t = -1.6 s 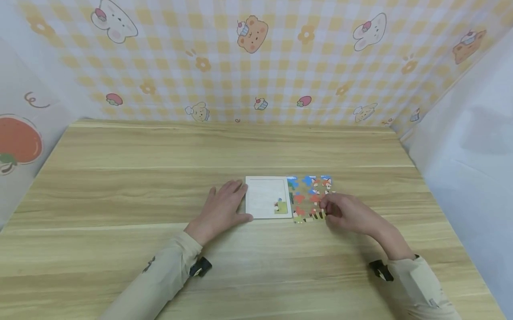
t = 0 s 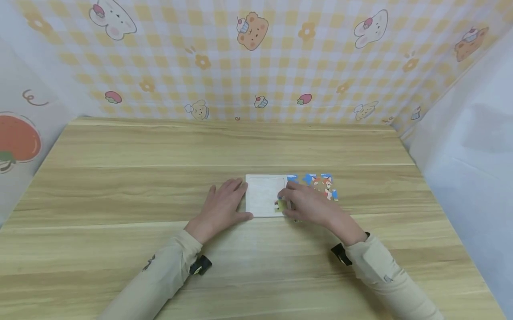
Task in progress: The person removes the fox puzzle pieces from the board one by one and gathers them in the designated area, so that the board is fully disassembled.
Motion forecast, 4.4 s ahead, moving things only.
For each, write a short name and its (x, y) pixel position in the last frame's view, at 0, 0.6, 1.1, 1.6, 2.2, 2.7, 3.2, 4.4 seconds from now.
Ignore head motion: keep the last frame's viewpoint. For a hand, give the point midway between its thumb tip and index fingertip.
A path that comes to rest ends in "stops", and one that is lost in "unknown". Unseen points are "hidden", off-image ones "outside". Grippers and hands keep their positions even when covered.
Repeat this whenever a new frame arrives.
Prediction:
green corner puzzle piece: (281, 205) (280, 205) (282, 205) (300, 199) (322, 199) (335, 205) (337, 211) (336, 211)
right hand: (279, 208) (280, 207) (283, 205) (297, 201) (323, 201) (339, 205) (340, 212) (350, 189)

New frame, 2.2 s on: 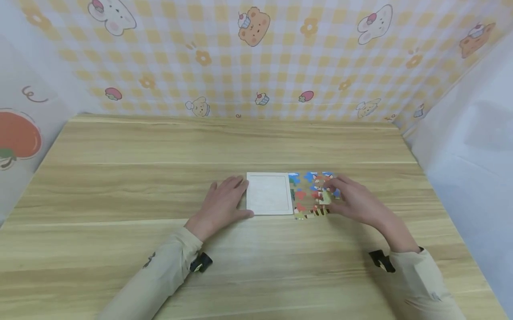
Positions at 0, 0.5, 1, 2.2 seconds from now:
green corner puzzle piece: (324, 197) (337, 204) (339, 210) (338, 210)
right hand: (325, 199) (340, 204) (342, 210) (352, 187)

